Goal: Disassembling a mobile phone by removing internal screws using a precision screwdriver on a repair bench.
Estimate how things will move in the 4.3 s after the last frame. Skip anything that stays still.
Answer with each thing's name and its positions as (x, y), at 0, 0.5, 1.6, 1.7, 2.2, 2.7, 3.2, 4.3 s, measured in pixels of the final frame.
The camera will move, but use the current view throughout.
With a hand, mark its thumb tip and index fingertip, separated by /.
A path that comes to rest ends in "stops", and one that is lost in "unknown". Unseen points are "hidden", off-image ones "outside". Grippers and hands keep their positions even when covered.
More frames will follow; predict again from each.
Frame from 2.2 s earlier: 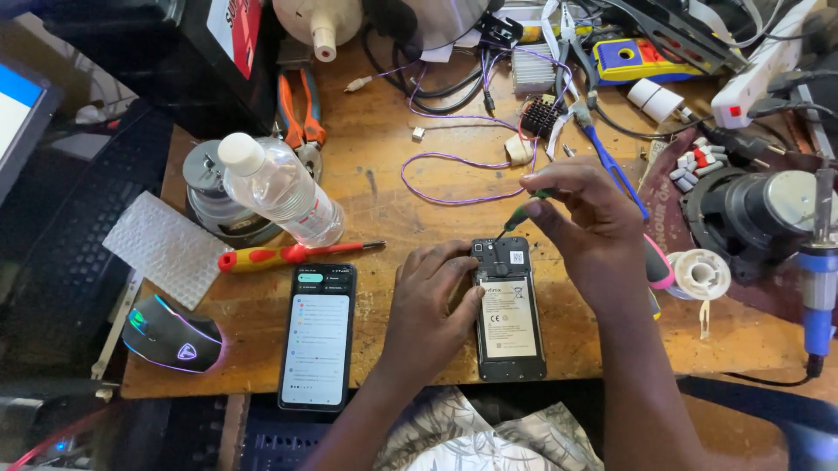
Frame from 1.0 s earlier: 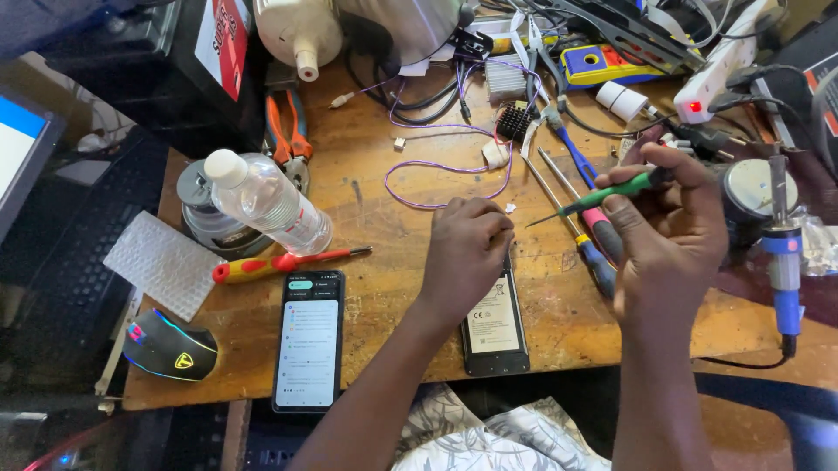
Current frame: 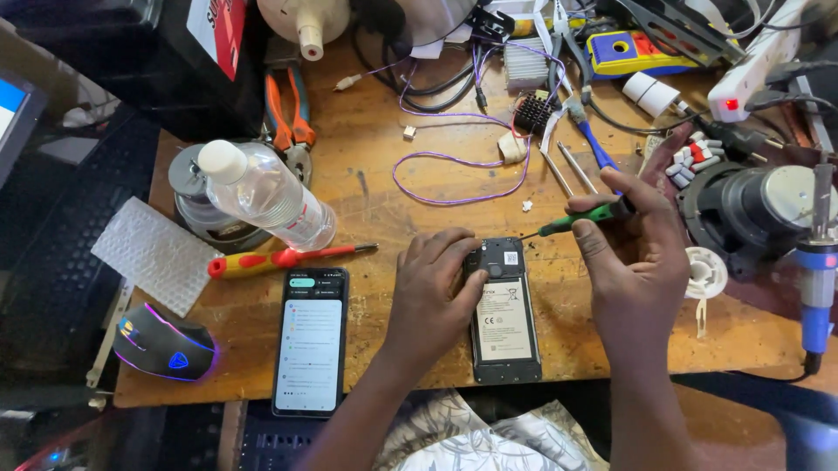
green precision screwdriver: (580, 218) (535, 232) (502, 226) (499, 233) (501, 231) (504, 228) (508, 224) (646, 220)
left hand: (484, 272)/(480, 245) (478, 272)/(478, 250) (478, 273)/(478, 249) (477, 275)/(477, 250) (476, 272)/(478, 248) (478, 273)/(478, 250) (478, 273)/(478, 248) (525, 236)/(534, 233)
right hand: (579, 219)/(606, 176) (536, 236)/(554, 189) (497, 233)/(490, 206) (513, 234)/(490, 203) (515, 234)/(494, 197) (519, 228)/(499, 193) (516, 231)/(507, 194) (675, 210)/(713, 173)

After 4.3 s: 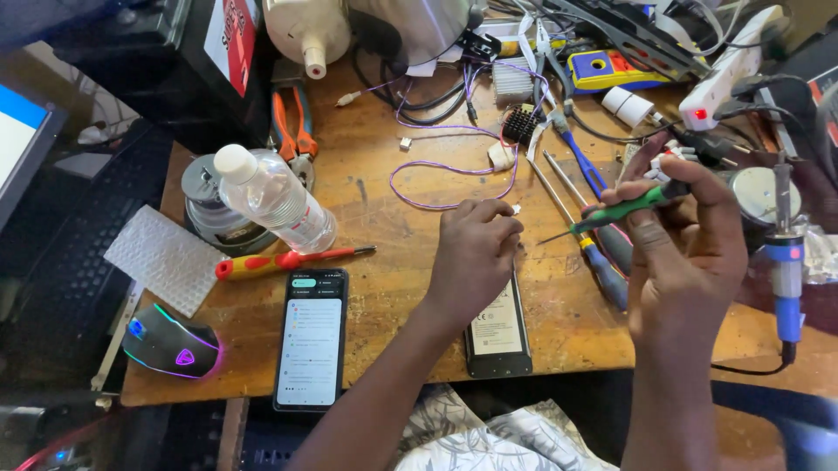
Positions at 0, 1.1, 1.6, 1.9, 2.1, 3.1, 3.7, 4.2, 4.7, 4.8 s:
green precision screwdriver: (615, 213) (515, 246) (490, 255) (489, 251) (490, 251) (488, 251) (489, 253) (489, 250) (499, 239) (505, 240)
left hand: (513, 237)/(521, 234) (460, 286)/(460, 260) (460, 286)/(460, 260) (461, 287)/(461, 260) (462, 287)/(460, 262) (455, 284)/(457, 253) (454, 284)/(456, 254) (455, 283)/(457, 255) stops
right hand: (640, 204)/(670, 170) (520, 249)/(537, 207) (478, 260)/(481, 239) (482, 245)/(480, 229) (497, 263)/(488, 227) (495, 260)/(490, 226) (503, 256)/(489, 234) (502, 253)/(488, 226) (502, 247)/(508, 208) (508, 246)/(516, 208)

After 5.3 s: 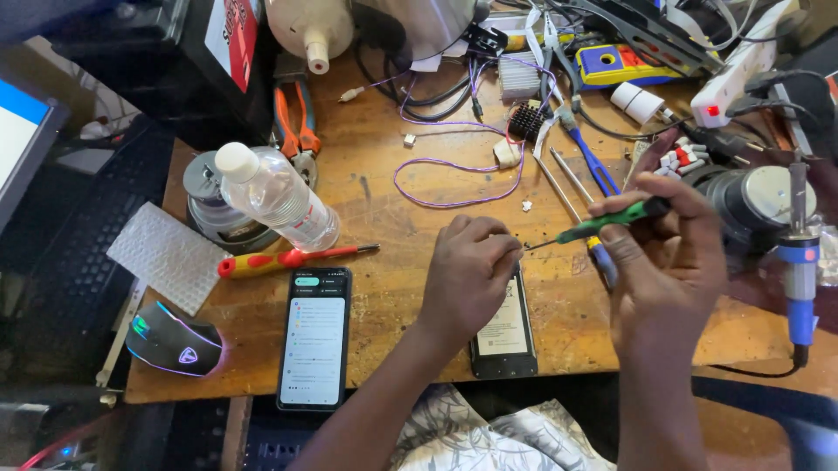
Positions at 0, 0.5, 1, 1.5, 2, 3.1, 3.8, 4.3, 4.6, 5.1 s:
green precision screwdriver: (600, 225) (646, 255) (548, 249) (492, 231) (481, 229) (472, 239) (463, 240) stops
left hand: (518, 251)/(519, 250) (485, 241)/(488, 227) (471, 305)/(468, 286) (467, 301)/(466, 279) (466, 301)/(467, 280) (487, 318)/(486, 312) (484, 314)/(482, 308) stops
right hand: (606, 228)/(644, 187) (653, 247)/(696, 209) (559, 240)/(565, 213) (501, 222)/(512, 181) (466, 229)/(472, 191) (477, 242)/(464, 220) (478, 239)/(461, 226) (478, 247)/(471, 228) (482, 237)/(465, 221) (488, 242)/(468, 223)

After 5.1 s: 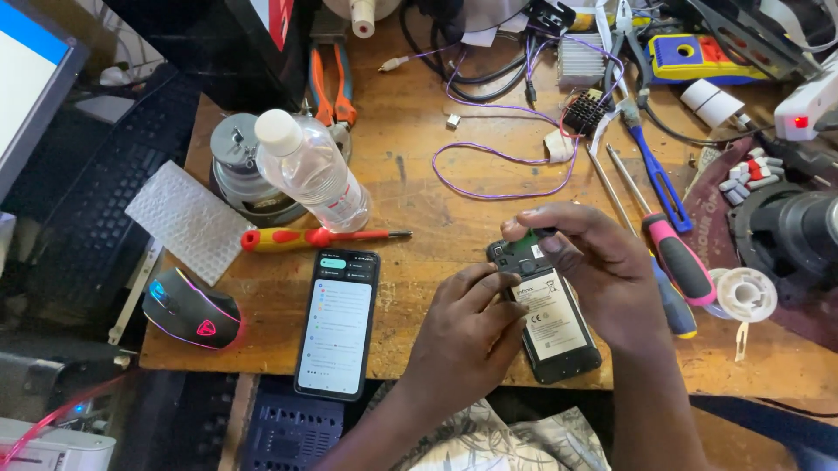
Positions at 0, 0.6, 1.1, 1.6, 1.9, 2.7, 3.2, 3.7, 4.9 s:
green precision screwdriver: (520, 242) (524, 239) (561, 238) (566, 244) (580, 244) (690, 299) (563, 231) (531, 224) (512, 227)
opened phone with exposed battery: (543, 310) (541, 310) (545, 306) (545, 306) (545, 306) (552, 306) (523, 329) stops
left hand: (525, 320)/(523, 310) (505, 305)/(509, 296) (492, 264)/(494, 256) (494, 267)/(497, 255) (506, 262)/(505, 256) (558, 299)/(539, 252) (515, 331)/(498, 286) (509, 323)/(494, 287) (513, 322)/(493, 294)
right hand: (545, 245)/(526, 222) (528, 241)/(534, 222) (532, 234)/(533, 209) (587, 216)/(585, 194) (604, 212)/(609, 191) (761, 244)/(738, 227) (555, 235)/(585, 180) (524, 225)/(547, 176) (489, 239)/(493, 193)

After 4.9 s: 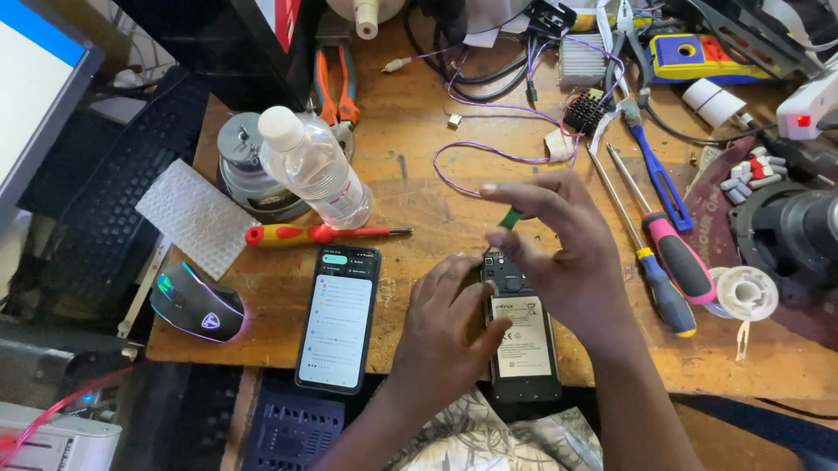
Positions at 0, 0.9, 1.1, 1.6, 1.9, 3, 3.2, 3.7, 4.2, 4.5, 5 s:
green precision screwdriver: (508, 224) (507, 235) (508, 231) (507, 226) (502, 236) (625, 219) (671, 239) (632, 280) (621, 276) (615, 278) (612, 336)
left hand: (510, 319)/(491, 291) (510, 323)/(495, 290) (509, 322)/(494, 288) (511, 323)/(496, 291) (509, 321)/(494, 290) (520, 249)/(518, 254) (554, 231)/(555, 240) (514, 292)/(512, 259) stops
right hand: (486, 236)/(489, 191) (511, 249)/(513, 222) (516, 238)/(512, 217) (517, 234)/(510, 203) (506, 236)/(508, 219) (651, 215)/(680, 177) (711, 232)/(751, 191) (661, 265)/(662, 238) (646, 271)/(657, 244) (635, 274)/(643, 248) (572, 315)/(567, 298)

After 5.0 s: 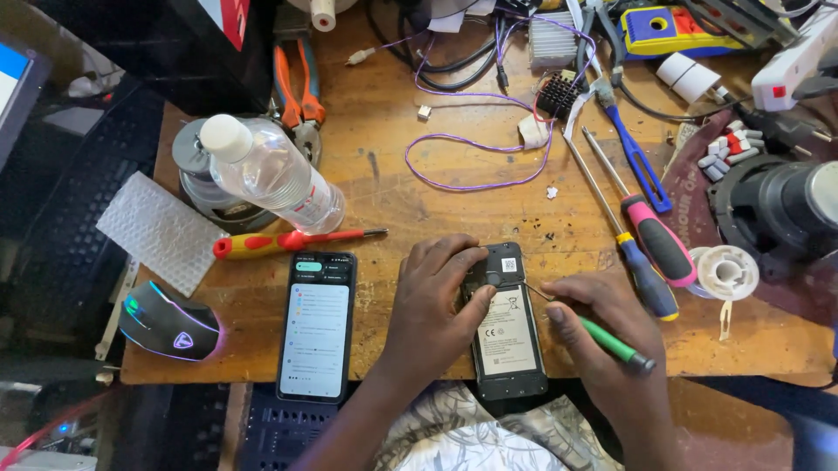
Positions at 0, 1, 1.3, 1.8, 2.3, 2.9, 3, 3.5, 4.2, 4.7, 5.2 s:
green precision screwdriver: (593, 328) (575, 349) (572, 356) (574, 355) (579, 342) (565, 300) (558, 306) (547, 298) (550, 302) stops
left hand: (491, 288)/(487, 256) (491, 286)/(487, 248) (491, 286)/(486, 245) (492, 287)/(486, 241) (487, 282)/(484, 243) (444, 297)/(473, 250) (438, 294)/(469, 245) (441, 286)/(467, 247) (448, 299)/(471, 275) (457, 309)/(476, 285) (455, 293)/(461, 281)
right hand: (552, 309)/(546, 292) (541, 325)/(531, 309) (538, 327)/(527, 307) (538, 329)/(527, 311) (538, 319)/(529, 308) (522, 286)/(508, 273) (521, 299)/(505, 289) (512, 288)/(513, 295) (518, 290)/(520, 297) (509, 298)/(509, 300) (511, 297)/(513, 300)

